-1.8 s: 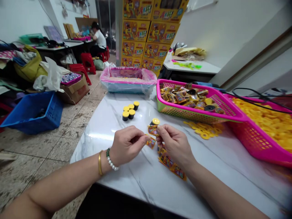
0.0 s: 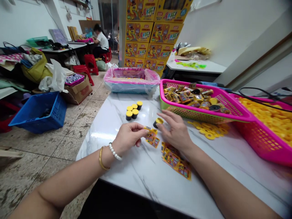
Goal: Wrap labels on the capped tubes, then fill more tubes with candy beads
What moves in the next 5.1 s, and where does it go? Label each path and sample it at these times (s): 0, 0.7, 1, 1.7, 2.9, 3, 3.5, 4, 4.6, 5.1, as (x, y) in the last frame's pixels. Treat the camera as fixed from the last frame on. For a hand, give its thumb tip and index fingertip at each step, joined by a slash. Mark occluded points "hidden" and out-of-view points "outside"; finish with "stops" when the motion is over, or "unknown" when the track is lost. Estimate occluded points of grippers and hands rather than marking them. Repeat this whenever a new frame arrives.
black tube with yellow cap: (158, 123) (157, 127) (156, 129) (156, 130) (152, 130) (151, 132) (148, 134) (148, 132) (150, 135) (147, 141)
yellow printed label sleeve: (151, 134) (145, 126) (146, 127) (146, 128) (145, 128) (146, 130) (145, 133) (146, 131) (149, 135) (145, 141)
left hand: (150, 131)/(147, 133) (143, 126)/(144, 125) (143, 125)/(144, 126) (142, 124)/(144, 127) (152, 131)/(148, 131) (154, 135)/(150, 134) (152, 131)/(149, 134) (151, 134)/(148, 132) (151, 125)/(148, 135) (153, 126)/(144, 143)
right hand: (158, 124)/(157, 117) (162, 126)/(159, 123) (156, 131)/(160, 125) (156, 131)/(161, 129) (156, 136)/(157, 128) (155, 137)/(156, 131) (150, 139)/(151, 133) (150, 137)/(156, 129) (154, 137)/(154, 134) (150, 142)/(147, 139)

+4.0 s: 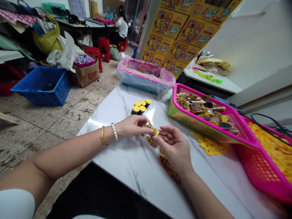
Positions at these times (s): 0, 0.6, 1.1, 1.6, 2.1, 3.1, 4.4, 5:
black tube with yellow cap: (153, 130) (154, 134) (149, 139) hidden hidden hidden hidden hidden
black tube with yellow cap: (148, 103) (148, 103) (148, 103) (148, 103) (148, 103) (148, 103) (154, 105) (160, 127)
yellow printed label sleeve: (151, 129) (154, 134) (148, 138) hidden hidden hidden hidden hidden
yellow printed label sleeve: (151, 142) (151, 142) (151, 142) (151, 142) (156, 135) (160, 129) (151, 134) (148, 122)
left hand: (157, 133)/(153, 130) (161, 124)/(153, 133) (162, 125)/(146, 140) (152, 123)/(147, 130) (156, 131)/(149, 130) (155, 122)/(151, 130) (156, 131)/(150, 131) (147, 119)/(149, 120)
right hand: (155, 135)/(161, 129) (159, 137)/(160, 134) (154, 140)/(152, 137) (189, 119)/(194, 111) (155, 132)/(155, 135) (165, 125)/(164, 134) (156, 107)/(152, 102) (163, 129)/(160, 123)

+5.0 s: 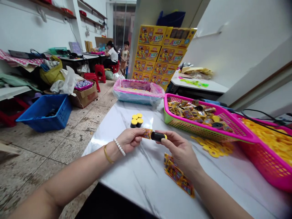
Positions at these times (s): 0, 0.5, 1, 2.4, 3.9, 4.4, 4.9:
black tube with yellow cap: (159, 137) (158, 140) (160, 140) (157, 141) (150, 139) (153, 144) (150, 149)
yellow printed label sleeve: (147, 134) (149, 136) (155, 138) (156, 140) (150, 138) (153, 144) (149, 149)
left hand: (145, 131)/(148, 132) (147, 132)/(148, 134) (155, 133)/(152, 134) (158, 135)/(151, 143) (155, 143)/(155, 141) (157, 134)/(153, 146) (156, 135)/(150, 151)
right hand: (160, 138)/(158, 133) (157, 141)/(159, 137) (159, 146)/(162, 138) (161, 146)/(158, 141) (155, 140)/(153, 141) (157, 148)/(157, 143) (153, 154)/(150, 150)

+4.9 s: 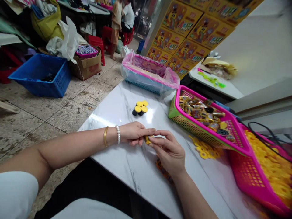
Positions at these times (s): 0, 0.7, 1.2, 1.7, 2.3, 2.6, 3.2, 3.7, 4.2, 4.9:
black tube with yellow cap: (143, 111) (143, 111) (143, 111) (143, 111) (143, 111) (143, 111) (143, 111) (143, 111) (143, 110) (139, 141)
yellow printed label sleeve: hidden hidden hidden hidden (128, 173) (126, 171) (116, 175) (109, 161) (113, 140) (121, 143)
left hand: (159, 128)/(147, 140) (154, 133)/(149, 134) (151, 127)/(148, 130) (153, 128)/(149, 130) (132, 168)/(128, 164) (112, 168)/(113, 169) (107, 176)/(113, 175) (109, 164)/(110, 162) (109, 139)/(110, 140) (117, 139)/(118, 140)
right hand: (149, 144)/(148, 140) (166, 161)/(167, 149) (166, 158)/(168, 148) (161, 158)/(161, 162) (130, 166)/(130, 162) (128, 163)/(127, 177) (122, 165)/(121, 182) (116, 154)/(116, 164) (140, 113)/(145, 111) (138, 148)/(141, 139)

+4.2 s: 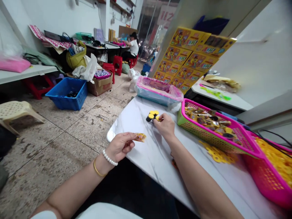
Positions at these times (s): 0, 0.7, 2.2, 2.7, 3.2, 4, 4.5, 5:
black tube with yellow cap: (157, 119) (159, 140) hidden (166, 119) (166, 124) (165, 119) (163, 121) (166, 119)
yellow printed label sleeve: (140, 137) (146, 140) (171, 115) (166, 118) (164, 122) (166, 118) (165, 120) (168, 119)
left hand: (137, 137)/(138, 138) (143, 137)/(144, 138) (173, 109)/(166, 112) (172, 121)/(167, 120) (173, 121)/(167, 125) (173, 121)/(168, 117) (172, 118)/(167, 119) (166, 113)/(165, 121)
right hand: (156, 121)/(159, 119) (162, 141)/(162, 136) unknown

